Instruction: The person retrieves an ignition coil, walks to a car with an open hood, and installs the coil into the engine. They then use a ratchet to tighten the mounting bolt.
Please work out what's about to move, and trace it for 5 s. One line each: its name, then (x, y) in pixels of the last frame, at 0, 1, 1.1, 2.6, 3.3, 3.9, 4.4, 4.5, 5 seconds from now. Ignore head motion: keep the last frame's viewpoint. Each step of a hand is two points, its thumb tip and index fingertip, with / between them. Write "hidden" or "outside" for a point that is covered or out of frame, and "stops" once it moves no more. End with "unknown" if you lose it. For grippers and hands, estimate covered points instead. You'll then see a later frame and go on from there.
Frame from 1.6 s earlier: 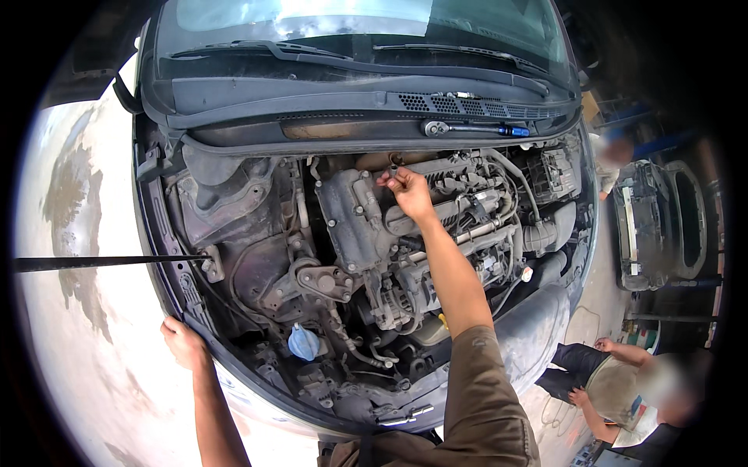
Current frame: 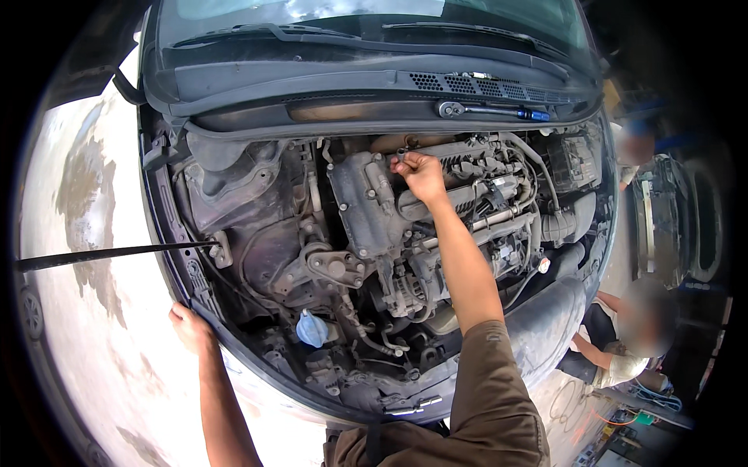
chrome torque wrench with blue handle: (493, 112) (477, 111) (478, 113) outside outside outside outside outside outside
right hand: (395, 166)/(392, 162) (520, 117)/(529, 107) (524, 121)/(532, 110) outside outside outside outside outside outside

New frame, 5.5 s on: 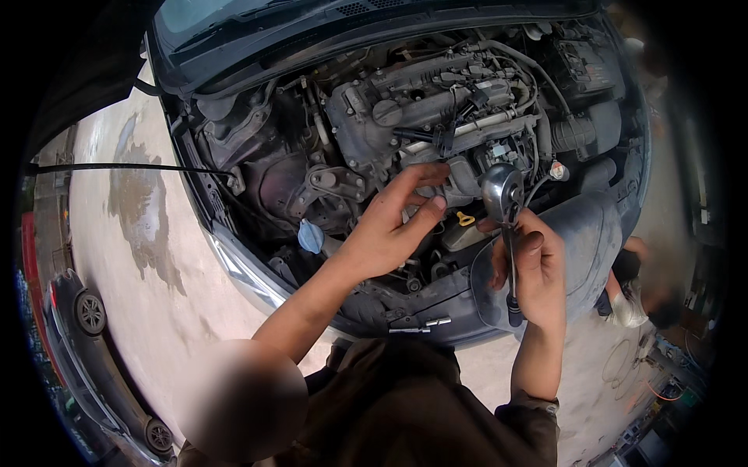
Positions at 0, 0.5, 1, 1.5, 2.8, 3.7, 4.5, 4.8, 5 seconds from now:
chrome torque wrench with blue handle: (510, 239) (468, 112) (459, 111) (443, 98) (425, 80) (423, 64) (424, 154) (449, 127) (431, 62)
chrome extension bar with spark plug socket: (365, 84) (364, 75) (392, 80) (381, 82) hidden hidden hidden hidden hidden
left hand: (441, 201)/(445, 174) (375, 83)/(362, 73) (395, 95)/(393, 85) (393, 95)/(393, 86) (384, 95)/(389, 87) (381, 98)/(384, 86) (205, 206)/(189, 209) (219, 211)/(198, 221) (218, 210)/(197, 220)
right hand: (519, 237)/(485, 235) (439, 90)/(441, 100) (438, 89)/(432, 101) (419, 79)/(425, 101) (386, 81)/(415, 94) (391, 90)/(389, 73) (394, 79)/(415, 83) (393, 88)/(405, 73) (406, 84)/(383, 75)

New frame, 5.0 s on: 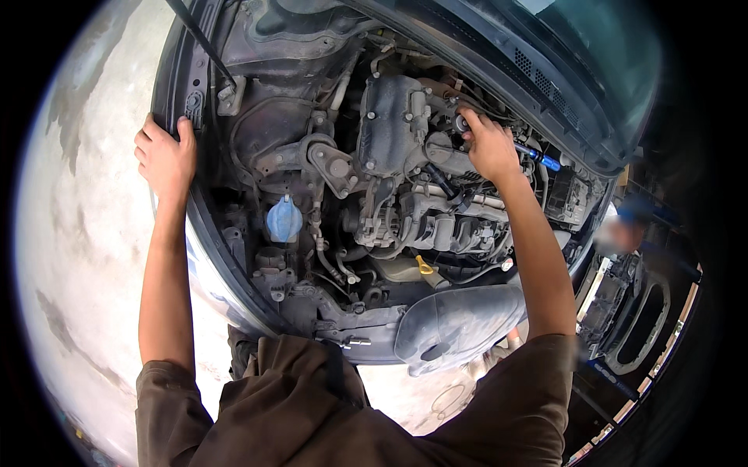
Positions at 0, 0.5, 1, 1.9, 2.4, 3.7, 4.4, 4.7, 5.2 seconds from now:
chrome torque wrench with blue handle: (510, 144) (506, 156) (502, 172) (501, 172) (494, 182) (471, 171) (476, 167) (476, 163) (489, 183)
left hand: (183, 117)/(147, 114) (184, 117)/(150, 113) (185, 114)/(153, 111) (190, 114)/(156, 112) (437, 125)/(464, 100) (473, 112)/(457, 112) (443, 131)/(460, 102) (435, 118)/(452, 105) (437, 124)/(445, 110)
right hand: (472, 136)/(462, 111) (458, 121)/(460, 99) (460, 129)/(471, 110) (458, 118)/(478, 117) (455, 130)/(489, 111) (487, 209)/(468, 233) (484, 214)/(488, 218) (474, 181)/(481, 169) (455, 112)/(464, 110)

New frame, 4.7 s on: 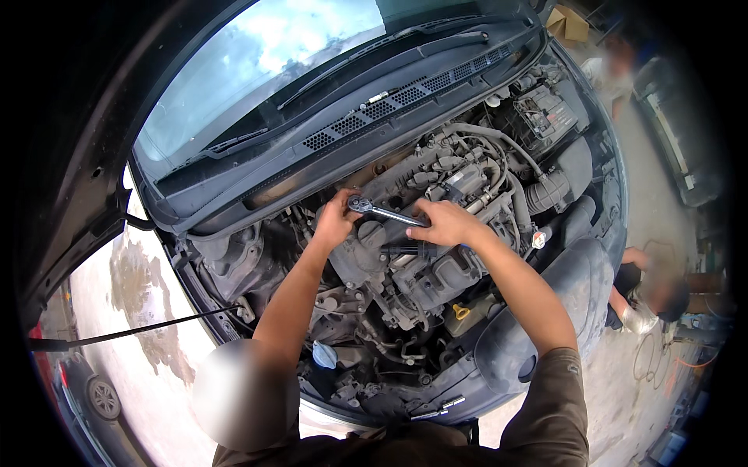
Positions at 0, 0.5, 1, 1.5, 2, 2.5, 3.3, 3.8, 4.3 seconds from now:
chrome torque wrench with blue handle: (403, 217) (431, 216) (461, 192) (506, 347) (502, 352) (499, 350) (464, 390) (468, 447) outside
chrome extension bar with spark plug socket: hidden hidden (404, 186) (476, 246) (469, 282) (458, 282) (468, 266) (503, 349) (519, 408)
spark plug with white insulator: (376, 98) (376, 98) (376, 98) (376, 98) hidden hidden (335, 313) hidden hidden
left hand: (361, 213)/(360, 194) (365, 216)/(361, 201) (386, 207)/(384, 189) (420, 134)/(424, 121) (384, 93)/(382, 90) (380, 96)/(377, 89) (347, 306)/(328, 239) outside unknown
right hand: (410, 234)/(419, 212) (350, 208)/(364, 192) (438, 160)/(444, 168) (581, 285)/(557, 279) (569, 306)/(547, 298) (557, 309)/(534, 302) (561, 327)/(541, 325) (584, 392)/(564, 404) (587, 430)/(565, 445)

